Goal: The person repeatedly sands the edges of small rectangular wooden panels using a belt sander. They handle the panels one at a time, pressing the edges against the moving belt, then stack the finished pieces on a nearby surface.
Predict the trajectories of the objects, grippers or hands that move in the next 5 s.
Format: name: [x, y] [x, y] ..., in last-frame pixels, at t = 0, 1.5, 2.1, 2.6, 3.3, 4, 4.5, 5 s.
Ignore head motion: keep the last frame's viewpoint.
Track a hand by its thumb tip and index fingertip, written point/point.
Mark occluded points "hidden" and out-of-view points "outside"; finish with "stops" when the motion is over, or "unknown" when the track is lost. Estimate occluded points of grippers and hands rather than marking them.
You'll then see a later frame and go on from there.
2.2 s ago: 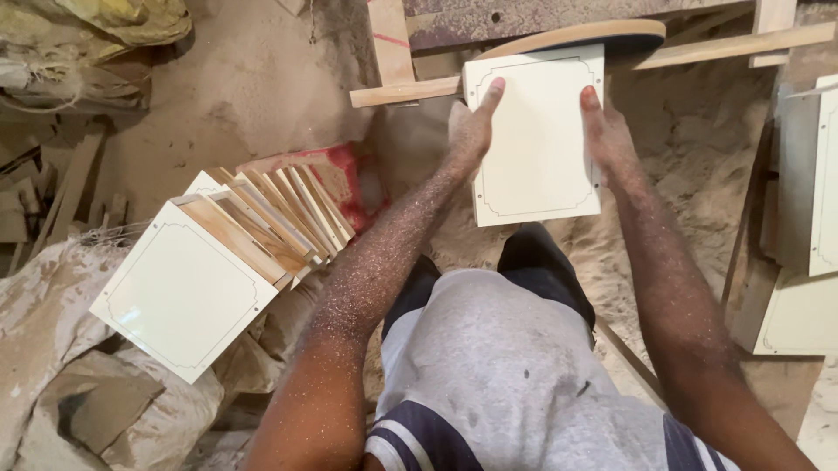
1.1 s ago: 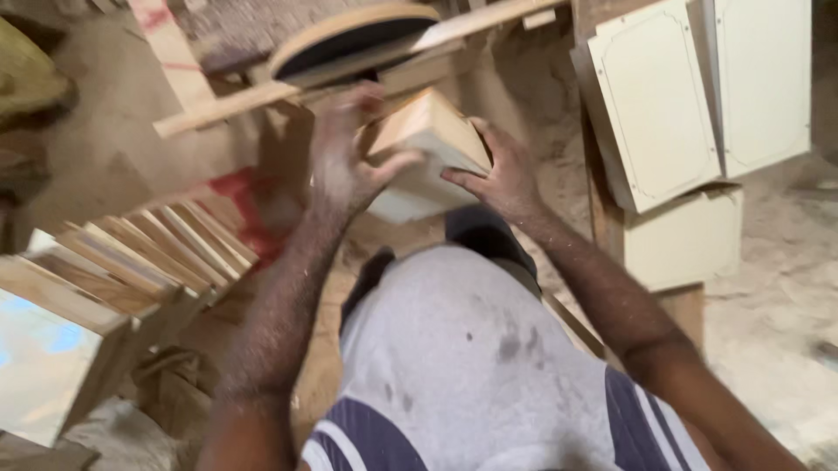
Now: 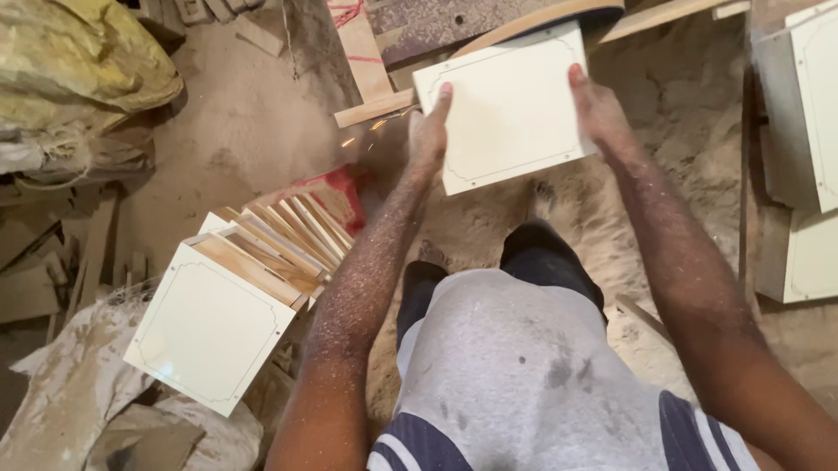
cream rectangular wooden panel: [504, 109] [499, 143] [469, 119] [506, 117] [619, 116] [455, 89] [450, 84] [541, 58]
left hand: [445, 90]/[444, 109] [440, 107]/[442, 102] [420, 76]/[423, 88] [464, 69]/[457, 88] [590, 71]/[550, 69] [378, 82]/[397, 93] [388, 70]/[401, 83] [481, 35]/[460, 71]
right hand: [575, 65]/[569, 81] [538, 103]/[516, 109] [509, 67]/[514, 91] [551, 62]/[554, 85] [669, 79]/[690, 50] [509, 47]/[503, 63] [521, 39]/[536, 57] [619, 9]/[607, 46]

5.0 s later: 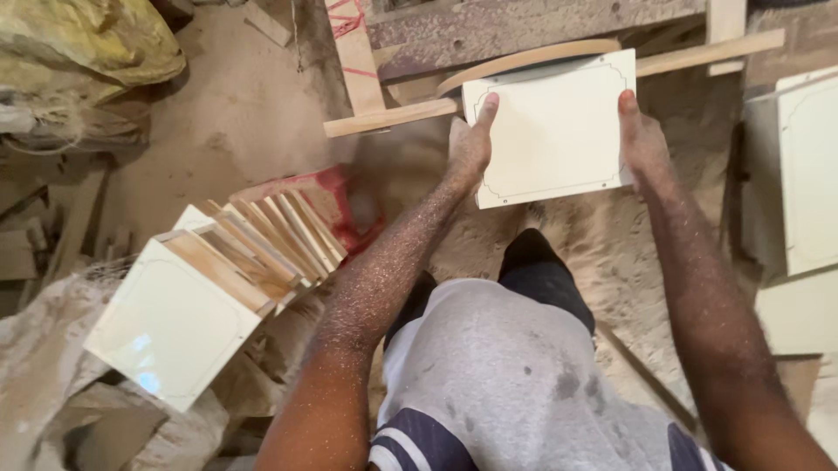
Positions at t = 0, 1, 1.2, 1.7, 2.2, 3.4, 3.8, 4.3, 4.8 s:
cream rectangular wooden panel: [550, 128] [540, 280] [575, 295] [730, 324] [738, 285] hidden [802, 355] stops
cream rectangular wooden panel: [172, 324] [172, 324] [172, 324] hidden hidden [208, 355] [457, 328] [485, 210] [437, 173]
left hand: [493, 99]/[469, 123] [545, 307]/[537, 250] [532, 311]/[558, 300] [392, 342]/[386, 324] [407, 301]/[402, 279] [254, 406]/[217, 395] [425, 350]/[399, 285] [444, 171]/[432, 163] [384, 133]/[398, 136]
right hand: [631, 94]/[617, 115] [566, 314]/[602, 255] [592, 339]/[630, 297] [760, 378]/[732, 346] [761, 321]/[724, 322] [267, 345]/[248, 305] [498, 344]/[513, 296] [539, 187]/[533, 166] [471, 132]/[477, 122]

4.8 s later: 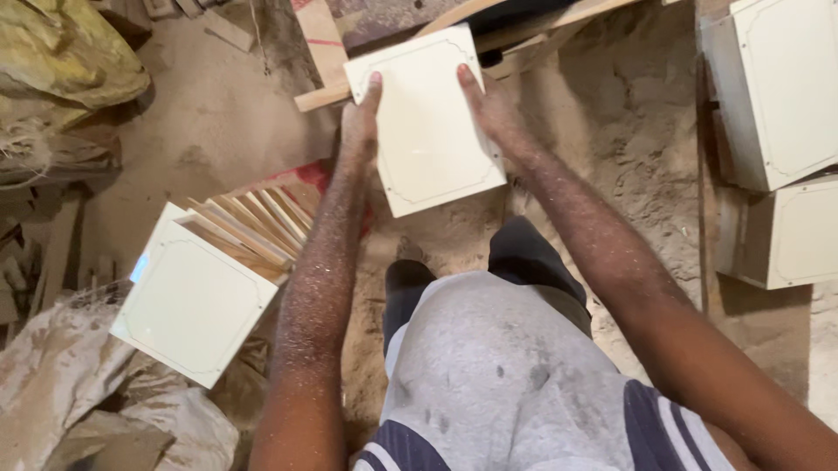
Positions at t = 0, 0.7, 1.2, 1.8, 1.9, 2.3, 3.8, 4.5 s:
cream rectangular wooden panel: [427, 120] [443, 124] [517, 94] [557, 90] [569, 130] [454, 145] [516, 97] [461, 143]
left hand: [373, 75]/[387, 85] [401, 76]/[401, 94] [480, 48]/[449, 74] [527, 52]/[504, 66] [531, 128]/[497, 83] [391, 140]/[361, 121] [462, 74]/[438, 103] [432, 115]/[366, 60]
right hand: [459, 67]/[464, 68] [490, 70]/[503, 86] [563, 44]/[560, 64] [601, 52]/[593, 67] [576, 142]/[635, 63] [505, 135]/[506, 122] [587, 68]/[583, 89] [492, 132]/[489, 120]

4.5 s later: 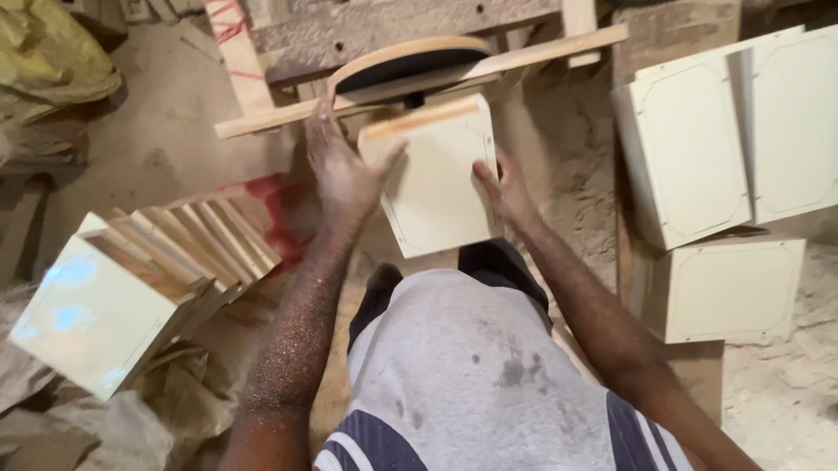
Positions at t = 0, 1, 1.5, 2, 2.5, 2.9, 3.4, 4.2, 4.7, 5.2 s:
cream rectangular wooden panel: [435, 177] [394, 118] [447, 132] [477, 133] [382, 185] [342, 112] [363, 99] [457, 110] [468, 163] [387, 218]
left hand: [408, 146]/[340, 92] [346, 75]/[348, 95] [404, 86]/[398, 105] [434, 91]/[419, 116] [338, 155]/[256, 113] [275, 102]/[304, 109] [294, 81]/[320, 100] [396, 78]/[383, 108] [390, 191]/[368, 146] [317, 242]/[312, 229]
right hand: [469, 162]/[468, 147] [421, 69]/[440, 89] [481, 89]/[490, 105] [519, 100]/[512, 122] [427, 179]/[442, 151] [397, 82]/[413, 95] [410, 64]/[443, 85] [510, 73]/[521, 93] [524, 187]/[537, 168] [415, 259]/[444, 204]

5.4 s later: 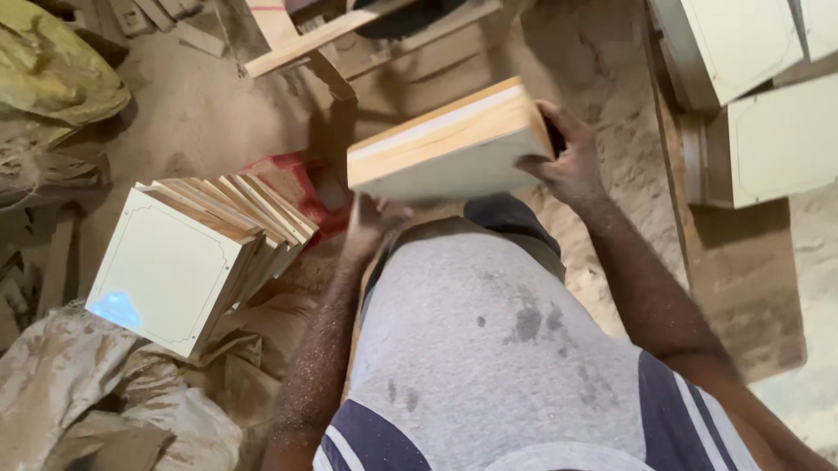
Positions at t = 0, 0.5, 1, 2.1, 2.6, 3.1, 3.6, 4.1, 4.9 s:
cream rectangular wooden panel: [449, 147] [490, 117] [426, 51] [403, 18] outside [572, 96] [653, 211] [744, 210] [768, 192]
left hand: [410, 201]/[379, 169] [464, 158]/[469, 97] [393, 37]/[378, 41] outside/[381, 30] outside/[411, 8] [551, 122]/[538, 54] [620, 169]/[604, 118] [576, 233]/[582, 191] [360, 224]/[341, 205]
right hand: [511, 160]/[526, 107] [503, 152]/[522, 108] [474, 35]/[475, 35] outside/[475, 17] outside/[503, 20] [581, 109]/[553, 105] [622, 215]/[573, 207] [729, 234]/[695, 218] [595, 186]/[605, 171]

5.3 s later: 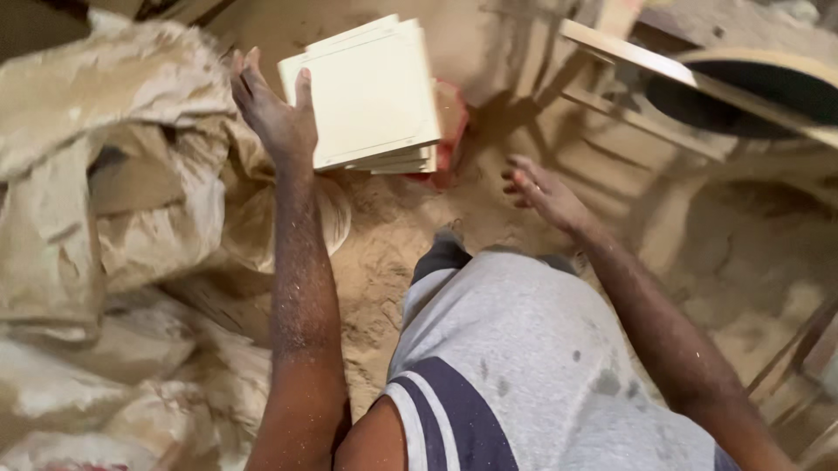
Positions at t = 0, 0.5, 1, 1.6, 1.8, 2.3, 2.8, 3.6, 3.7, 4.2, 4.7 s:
cream rectangular wooden panel: [369, 98] [377, 126] [635, 183] [615, 104] [600, 74] [620, 97] [647, 120] [732, 135] [737, 145] [716, 121] [619, 56]
left hand: [308, 74]/[258, 50] [361, 194]/[339, 177] [592, 190]/[583, 133] [612, 37]/[593, 63] [593, 8]/[589, 34] [611, 31]/[590, 54] [638, 53]/[608, 76] [737, 66]/[669, 92] [751, 67]/[674, 91] [691, 166]/[713, 95] [578, 7]/[568, 32]
right hand: [519, 174]/[511, 159] [450, 144]/[456, 110] [671, 205]/[711, 163] [694, 86]/[670, 97] [673, 47]/[651, 63] [697, 66]/[669, 96] [731, 87]/[711, 123] [824, 112]/[774, 139] [835, 115]/[786, 141] [703, 173]/[769, 130] [709, 52]/[683, 70]

